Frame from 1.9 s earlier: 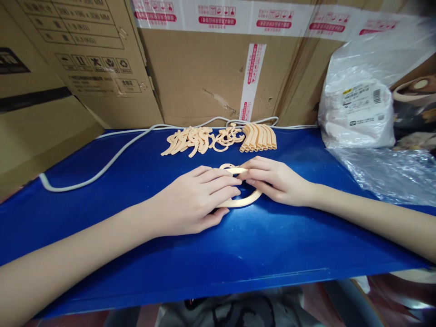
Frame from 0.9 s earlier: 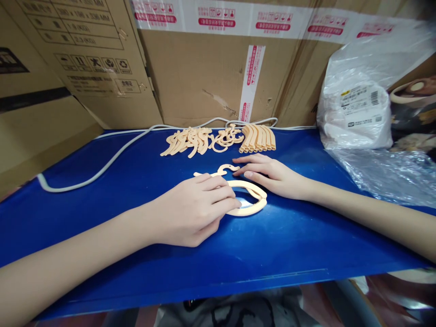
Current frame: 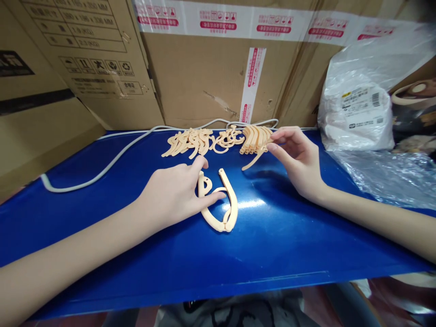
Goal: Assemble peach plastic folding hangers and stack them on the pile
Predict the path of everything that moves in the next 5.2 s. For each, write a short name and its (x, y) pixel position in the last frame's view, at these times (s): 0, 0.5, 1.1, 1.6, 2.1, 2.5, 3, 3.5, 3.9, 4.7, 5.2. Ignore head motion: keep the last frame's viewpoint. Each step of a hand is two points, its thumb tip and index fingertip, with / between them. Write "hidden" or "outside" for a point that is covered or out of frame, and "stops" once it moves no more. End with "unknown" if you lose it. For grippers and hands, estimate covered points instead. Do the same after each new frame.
peach folding hanger: (219, 203) (208, 191) (209, 188) (210, 187) (209, 189) (208, 188) (211, 190) (212, 186) (213, 183) (217, 184) (217, 186)
peach hanger clip piece: (260, 153) (262, 152) (260, 167) (253, 184) (250, 179) (248, 176) (247, 174) (240, 175) (241, 176) (245, 184) (248, 188)
left hand: (223, 191)/(205, 172) (206, 184)/(211, 177) (207, 178)/(209, 184) (206, 176)/(207, 185) (206, 175)/(207, 183) (204, 175)/(206, 183) (227, 200)/(225, 185) (227, 194)/(219, 198) (226, 190)/(217, 195) (227, 193)/(231, 192) (227, 195)/(232, 196)
right hand: (269, 146)/(272, 141) (270, 146)/(279, 135) (257, 160)/(248, 160) (245, 189)/(240, 188) (248, 180)/(242, 179) (251, 181)/(245, 184) (249, 176)/(247, 177) (247, 179)/(240, 178) (247, 181)/(237, 179) (244, 188)/(233, 182) (245, 191)/(233, 183)

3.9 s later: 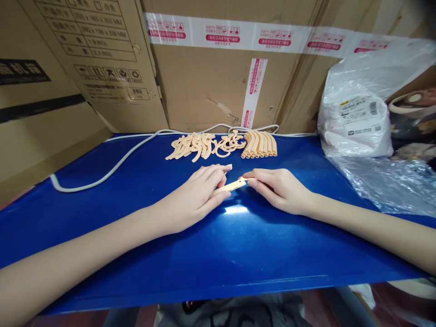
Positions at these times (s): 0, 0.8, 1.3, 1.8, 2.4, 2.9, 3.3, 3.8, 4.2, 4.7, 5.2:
peach folding hanger: (218, 185) (221, 186) (221, 188) (223, 190) (220, 195) (215, 197) (216, 196) (217, 197) (217, 193) (219, 191) (223, 194)
peach hanger clip piece: (244, 179) (248, 187) (251, 190) (253, 193) (256, 201) (247, 191) (242, 191) (236, 207) (239, 199) (239, 185) (237, 185)
left hand: (230, 192)/(221, 197) (230, 195)/(234, 194) (231, 197)/(234, 198) (231, 198)/(235, 199) (231, 197)/(228, 197) (220, 188)/(220, 175) (221, 185)/(219, 174) (219, 182)/(221, 175) (213, 176)/(220, 174) (213, 178)/(224, 180) (211, 182)/(229, 179)
right hand: (249, 184)/(240, 182) (247, 191)/(236, 185) (247, 193)/(236, 186) (246, 195)/(238, 188) (243, 213)/(246, 201) (253, 207)/(252, 212) (248, 207)/(249, 204) (249, 226)/(241, 214) (252, 208)/(234, 203) (255, 187)/(238, 190) (248, 187)/(243, 186)

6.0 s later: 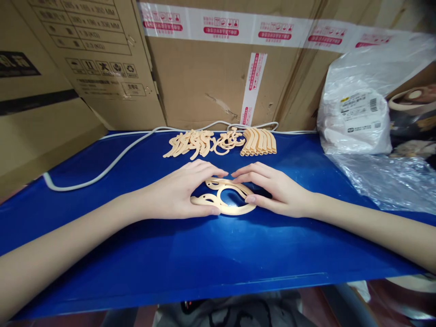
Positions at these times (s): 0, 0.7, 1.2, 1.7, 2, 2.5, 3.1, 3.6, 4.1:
peach folding hanger: (226, 197) (191, 174) (189, 171) (188, 168) (189, 168) (185, 165) stops
peach hanger clip piece: (215, 183) (178, 167) hidden hidden hidden hidden hidden hidden hidden
left hand: (220, 212)/(228, 179) (185, 185)/(190, 167) (186, 180)/(190, 162) (185, 176)/(187, 160) (195, 184)/(201, 161) (229, 213)/(232, 181) stops
right hand: (245, 202)/(233, 187) (245, 195)/(235, 187) (245, 196)/(234, 188) (244, 196)/(234, 188) (245, 195)/(233, 188) (245, 194)/(234, 186) (272, 136)/(266, 136) (272, 138)/(263, 138) (265, 135)/(273, 130)

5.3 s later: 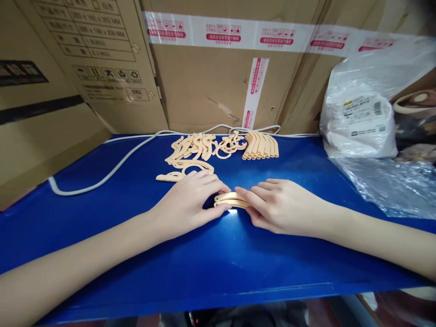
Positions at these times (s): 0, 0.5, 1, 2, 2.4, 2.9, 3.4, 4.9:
peach hanger hook: hidden hidden hidden hidden hidden (215, 152) (215, 153) (267, 184)
left hand: (228, 203)/(228, 198) (226, 204)/(224, 202) (227, 205)/(227, 200) (226, 208)/(221, 202) (223, 208)/(220, 201) (222, 208)/(219, 197) (223, 208)/(219, 201) (221, 209)/(214, 203)
right hand: (247, 209)/(238, 193) (255, 213)/(254, 205) (255, 214)/(253, 205) (257, 205)/(248, 194) (243, 172)/(240, 172) (222, 156)/(223, 159) (220, 156)/(221, 156) (273, 196)/(286, 198)

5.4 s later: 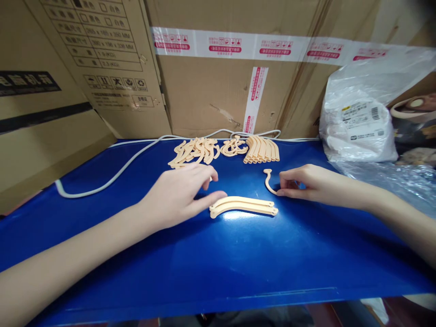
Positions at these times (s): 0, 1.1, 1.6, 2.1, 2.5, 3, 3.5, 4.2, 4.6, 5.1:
peach hanger clip piece: hidden hidden hidden (224, 155) (248, 183) (241, 178) (240, 175) (243, 178) stops
peach hanger clip piece: hidden hidden hidden hidden hidden (179, 156) (184, 140) (236, 181) stops
left hand: (223, 193)/(213, 185) (186, 159)/(176, 162) (183, 158)/(174, 162) (209, 166)/(204, 171) (230, 185)/(224, 194) (185, 156)/(174, 157) (181, 148)/(176, 154) (230, 180)/(224, 185) (229, 184)/(227, 187) (229, 191)/(233, 188)
right hand: (277, 194)/(290, 196) (280, 184)/(291, 189) (280, 184)/(281, 188) (276, 181)/(268, 172) (262, 186)/(257, 176) (260, 181)/(258, 182) (261, 176)/(256, 178) (260, 178)/(255, 175) (260, 181)/(254, 178) (261, 184)/(254, 183)

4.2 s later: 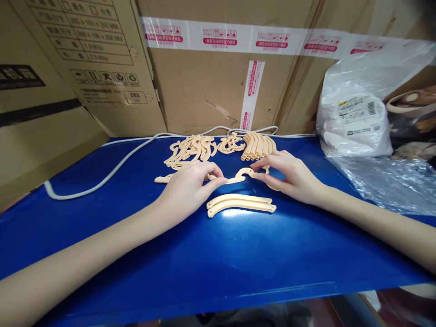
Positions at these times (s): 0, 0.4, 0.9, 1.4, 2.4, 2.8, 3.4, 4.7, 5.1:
peach curved hanger arm: (241, 204) (241, 204) (241, 204) (241, 204) (241, 204) (241, 204) (242, 205) (231, 177) (201, 195)
left hand: (226, 178)/(221, 183) (225, 182)/(224, 185) (225, 189)/(230, 186) (212, 182)/(228, 182) (215, 180)/(219, 178) (225, 207)/(224, 199) (229, 216)/(223, 212) (222, 167)/(218, 165) (220, 160)/(220, 177)
right hand: (258, 176)/(253, 172) (258, 178)/(251, 176) (258, 181)/(251, 180) (259, 179)/(249, 177) (270, 173)/(258, 169) (274, 170)/(262, 170) (275, 174)/(269, 176) (261, 182)/(259, 184) (260, 182)/(258, 184)

